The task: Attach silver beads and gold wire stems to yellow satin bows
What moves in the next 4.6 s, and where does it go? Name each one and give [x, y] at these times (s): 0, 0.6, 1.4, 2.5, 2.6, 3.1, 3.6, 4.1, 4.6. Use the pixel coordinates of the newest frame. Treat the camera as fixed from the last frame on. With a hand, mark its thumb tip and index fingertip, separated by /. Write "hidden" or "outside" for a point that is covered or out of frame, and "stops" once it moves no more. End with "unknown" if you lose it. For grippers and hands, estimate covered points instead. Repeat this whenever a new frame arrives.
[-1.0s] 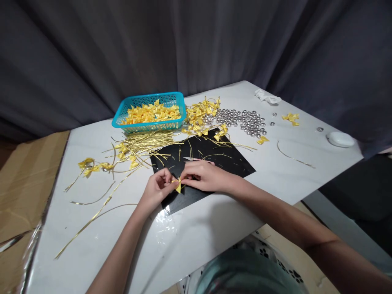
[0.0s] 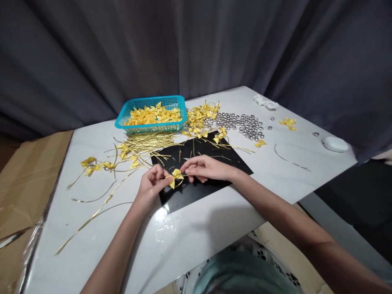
yellow satin bow: [176, 177] [186, 188] [160, 166] [159, 165] [164, 168] [172, 175] stops
thin gold wire strand: [183, 176] [184, 175] [183, 175] [188, 198] [186, 193] [178, 186] stops
left hand: [174, 177]/[157, 180] [186, 189]/[169, 189] [160, 167]/[143, 176] [159, 167]/[143, 174] [163, 170]/[147, 176] [171, 176]/[154, 179] [171, 177]/[154, 180] [173, 176]/[156, 181] [173, 176]/[157, 182]
right hand: [184, 171]/[179, 174] [186, 169]/[189, 172] [204, 182]/[203, 189] [219, 210]/[222, 216] [208, 190]/[209, 196] [186, 176]/[179, 179] [187, 177]/[181, 181] [188, 176]/[182, 182] [187, 176]/[184, 183]

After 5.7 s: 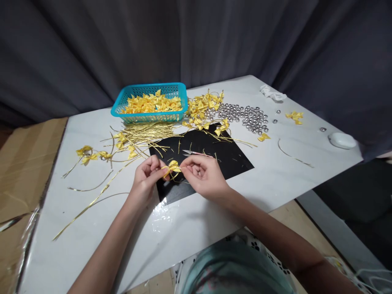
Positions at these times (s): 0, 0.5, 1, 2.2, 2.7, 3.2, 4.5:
left hand: [171, 168]/[154, 173] [170, 169]/[153, 173] [169, 171]/[152, 174] [175, 173]/[155, 177] [174, 172]/[156, 180] [172, 170]/[154, 174] [179, 174]/[159, 174]

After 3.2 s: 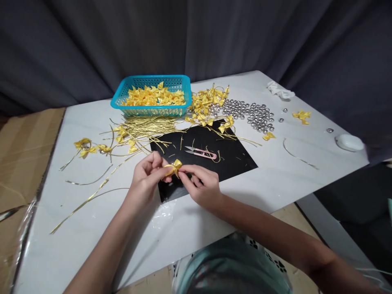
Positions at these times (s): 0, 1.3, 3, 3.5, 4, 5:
yellow satin bow: [175, 168] [176, 172] [176, 166] [177, 168] [184, 167] [180, 163]
thin gold wire strand: hidden hidden [244, 138] [258, 145] [239, 167] hidden
left hand: [175, 167]/[155, 170] [181, 171]/[161, 170] [177, 167]/[161, 169] [177, 168]/[162, 171] [183, 167]/[173, 166] [182, 168]/[178, 162]
right hand: [182, 173]/[177, 172] [177, 166]/[177, 167] [358, 131]/[331, 121] unknown

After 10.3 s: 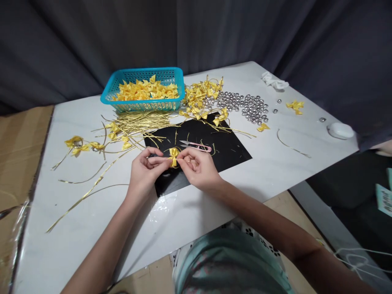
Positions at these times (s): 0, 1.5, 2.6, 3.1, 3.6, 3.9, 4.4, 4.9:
yellow satin bow: [173, 156] [173, 157] [172, 158] [173, 158] [171, 157] [166, 153] [175, 160] [177, 161]
thin gold wire strand: hidden hidden hidden [178, 165] [187, 169] [197, 157] [180, 165] [180, 169]
left hand: [175, 159]/[161, 156] [176, 160]/[160, 157] [175, 161]/[156, 162] [175, 162]/[155, 161] [172, 159]/[156, 159] [167, 157]/[152, 159] [175, 163]/[160, 161] [177, 163]/[162, 160]
right hand: [178, 162]/[179, 164] [177, 160]/[178, 161] [176, 161]/[175, 161] [181, 163]/[178, 163] [196, 147]/[194, 146] [225, 122]/[219, 130] [183, 159]/[181, 159] [185, 164]/[183, 166]

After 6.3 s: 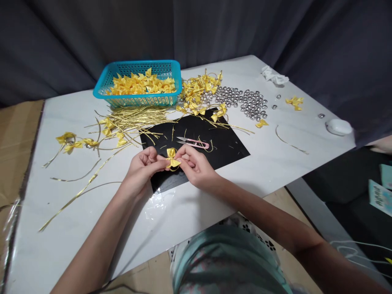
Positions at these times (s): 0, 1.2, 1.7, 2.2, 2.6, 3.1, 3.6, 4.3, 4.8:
yellow satin bow: [172, 158] [173, 159] [173, 159] [172, 162] [172, 163] [172, 164] [178, 171] stops
thin gold wire strand: [175, 169] [173, 170] [174, 170] [171, 174] [171, 176] [169, 172] [190, 161] hidden hidden
left hand: [173, 161]/[154, 161] [171, 161]/[153, 160] [171, 161]/[155, 159] [172, 164]/[156, 161] [172, 166]/[156, 161] [174, 167]/[157, 162] [179, 173]/[162, 164] [176, 173]/[162, 163] [174, 171]/[160, 162]
right hand: [175, 161]/[177, 162] [180, 163]/[175, 162] [181, 163]/[179, 164] [179, 168]/[175, 171] [179, 170]/[176, 174] [176, 166]/[177, 166] [182, 143]/[189, 148] [175, 165]/[176, 170] [172, 162]/[174, 166]

